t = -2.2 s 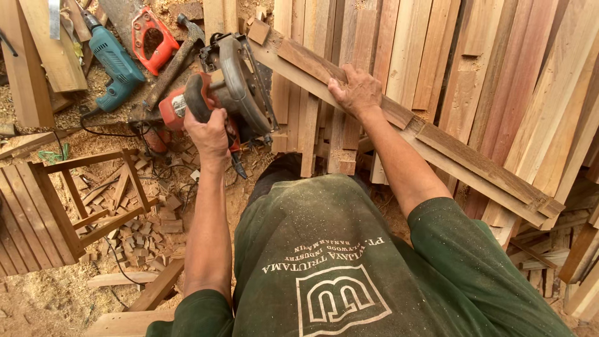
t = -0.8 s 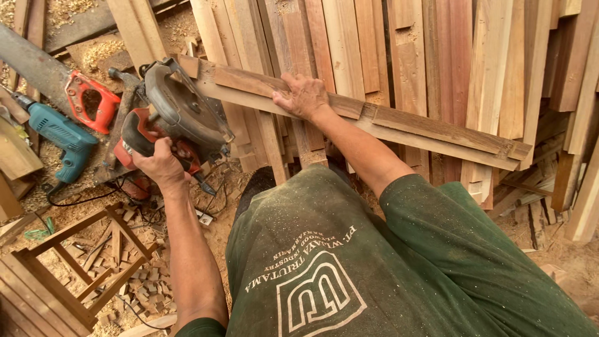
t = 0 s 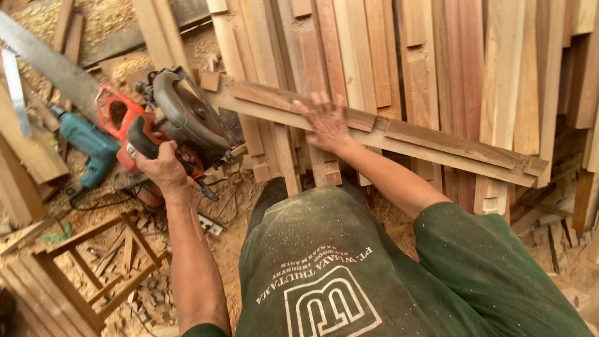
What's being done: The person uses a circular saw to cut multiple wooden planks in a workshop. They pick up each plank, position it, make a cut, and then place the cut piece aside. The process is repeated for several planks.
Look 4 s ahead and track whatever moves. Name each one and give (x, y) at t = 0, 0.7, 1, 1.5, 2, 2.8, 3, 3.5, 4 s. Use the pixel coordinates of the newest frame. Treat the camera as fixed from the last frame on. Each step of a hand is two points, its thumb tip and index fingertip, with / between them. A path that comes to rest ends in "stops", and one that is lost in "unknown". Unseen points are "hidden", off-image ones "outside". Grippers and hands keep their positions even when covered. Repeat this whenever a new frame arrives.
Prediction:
red and grey circular saw: (180, 124) (182, 143) (190, 129) (192, 122) (190, 131) (186, 138) (180, 150) (159, 197) (149, 208)
pale notched plank with dark brown ridge: (374, 128) (375, 99) (378, 100) (377, 103) (365, 112) (383, 106) (377, 102) (463, 106) hidden
left hand: (167, 140)/(154, 122) (184, 165)/(165, 144) (192, 144)/(186, 139) (189, 142)/(174, 128) (174, 147)/(151, 142) (168, 155)/(151, 134) (163, 166)/(145, 146) (143, 224)/(122, 204) (134, 231)/(121, 215)
right hand: (306, 122)/(296, 95) (312, 90)/(321, 71) (311, 91)/(320, 70) (311, 95)/(320, 77) (307, 104)/(320, 82) (338, 120)/(344, 84) (365, 109)/(345, 77) (418, 54)/(411, 21) unknown

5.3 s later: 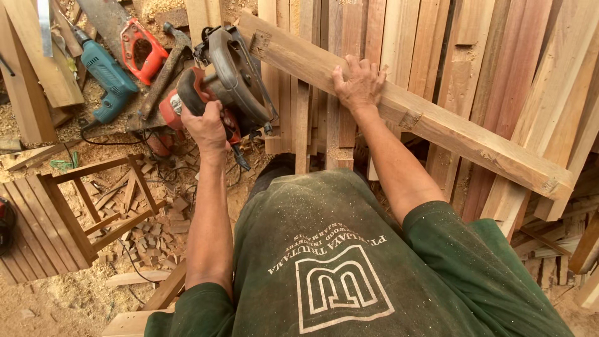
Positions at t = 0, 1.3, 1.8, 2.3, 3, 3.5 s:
red and grey circular saw: (220, 89) (196, 61) (200, 96) (221, 98) (217, 93) (215, 81)
pale notched plank with dark brown ridge: (402, 108) (402, 113) (407, 91) (406, 90) (409, 95) (415, 94)
left hand: (211, 101)/(208, 95) (184, 68)/(173, 53) (193, 115)/(180, 96) (215, 113)/(208, 101) (208, 110)/(202, 102) (200, 101)/(188, 82)
right hand: (339, 69)/(347, 60) (321, 90)/(335, 59) (348, 65)/(352, 46) (337, 66)/(349, 54) (333, 74)/(345, 62) (331, 75)/(343, 63)

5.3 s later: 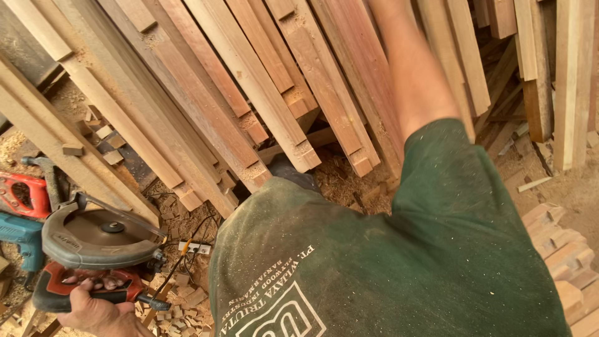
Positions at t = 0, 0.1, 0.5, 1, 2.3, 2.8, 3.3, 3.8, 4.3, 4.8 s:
red and grey circular saw: (98, 251) (98, 250) (104, 255) (106, 243) (79, 210) (72, 199) (70, 192) (74, 185) (71, 182) (60, 174)
tan notched wooden plank: (320, 75) (320, 75) (302, 47) (324, 99) (252, 107) (257, 107) stops
left hand: (89, 283)/(82, 280) (90, 283)/(84, 278) (95, 289)/(87, 281) (96, 270)/(73, 256) (84, 225)/(56, 215) (75, 212)/(63, 206) (74, 213)/(62, 205) (75, 209)/(56, 200) (71, 208)/(44, 195) (55, 193)/(39, 183)

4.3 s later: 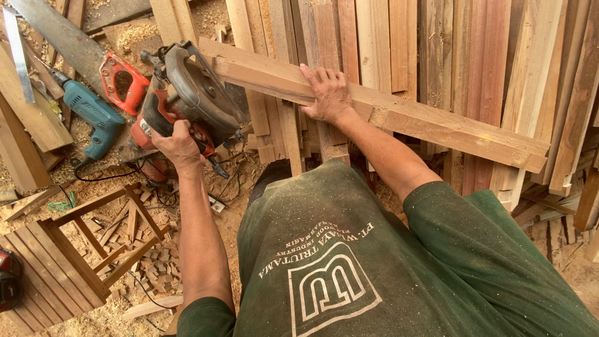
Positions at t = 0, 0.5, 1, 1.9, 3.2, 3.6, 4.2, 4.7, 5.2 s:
red and grey circular saw: (189, 98) (181, 87) (177, 118) (195, 120) (184, 92) (173, 122) (165, 161) (162, 165) (185, 133)
tan notched wooden plank: (376, 107) (375, 104) (376, 91) (380, 78) (387, 82) (387, 78) (422, 58) (455, 39) (372, 95)
left hand: (180, 121)/(163, 100) (171, 102)/(161, 87) (168, 134)/(153, 114) (194, 136)/(188, 129) (173, 110)/(163, 100) (160, 138)/(141, 118) (151, 186)/(134, 165) (148, 184)/(130, 168) (175, 153)/(157, 137)
right hand: (303, 109)/(304, 65) (304, 105)/(304, 61) (325, 99)/(304, 60) (296, 75)/(308, 49) (294, 83)/(302, 51) (353, 96)/(339, 57) unknown

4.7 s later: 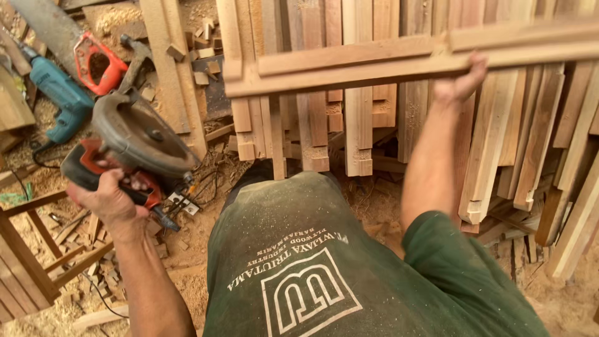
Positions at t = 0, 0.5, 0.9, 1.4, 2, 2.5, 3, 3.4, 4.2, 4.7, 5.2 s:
red and grey circular saw: (133, 150) (162, 120) (171, 86) (176, 84) (175, 83) (173, 76) (169, 66) (160, 56) (163, 98) (169, 92) (171, 86)
tan notched wooden plank: (431, 58) (353, 103) (356, 105) (356, 109) (356, 110) (354, 113) (356, 114) (355, 113) (362, 94) (361, 102) (361, 101)
left hand: (115, 169)/(97, 149) (149, 140)/(131, 121) (167, 106)/(159, 92) (168, 98)/(163, 88) (166, 99)/(161, 90) (161, 94)/(150, 74) (154, 82)/(147, 67) (146, 69)/(136, 50) (159, 119)/(139, 93) (165, 109)/(159, 98) (164, 106)/(158, 91)
right hand: (470, 52)/(480, 33) (350, 126)/(339, 129) (297, 60)/(305, 67) (296, 69)/(304, 77) (295, 71)/(303, 76) (294, 73)/(301, 77) (293, 73)/(301, 75) (285, 86)/(296, 58) (299, 73)/(311, 60) (298, 79)/(310, 69) (299, 80)/(310, 67)

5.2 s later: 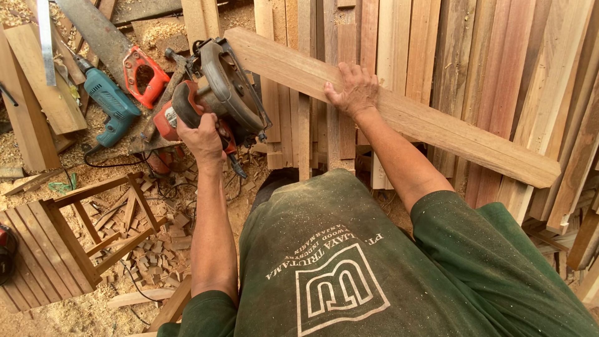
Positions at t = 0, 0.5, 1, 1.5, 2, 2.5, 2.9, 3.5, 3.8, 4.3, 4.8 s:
red and grey circular saw: (212, 95) (211, 92) (209, 85) (208, 82) (206, 76) (217, 107) (224, 160) (235, 180) (242, 182) (232, 180) (222, 190)
tan notched wooden plank: (393, 108) (393, 109) (394, 110) (395, 111) (395, 110) (413, 117) (414, 122) (591, 153) outside (591, 173) (591, 173)
orange-brown notched wooden plank: (422, 51) (422, 51) (422, 51) (422, 51) (422, 51) (422, 51) (422, 51) (422, 51) (422, 51) (422, 51) (413, 88)
left hand: (205, 114)/(201, 100) (203, 111)/(190, 87) (199, 107)/(187, 85) (198, 101)/(180, 75) (191, 91)/(180, 69) (201, 121)/(187, 95) (211, 174)/(198, 150) (219, 193)/(212, 174) (226, 196)/(221, 179) (214, 202)/(210, 187) (204, 212)/(201, 202)
right hand: (331, 85)/(342, 72) (328, 87)/(340, 74) (326, 87)/(339, 74) (325, 89)/(337, 73) (325, 88)/(338, 73) (330, 90)/(346, 59) (378, 130)/(381, 97) (515, 110)/(532, 70) (560, 104)/(572, 77) (414, 112)/(440, 96) (407, 104)/(434, 100)

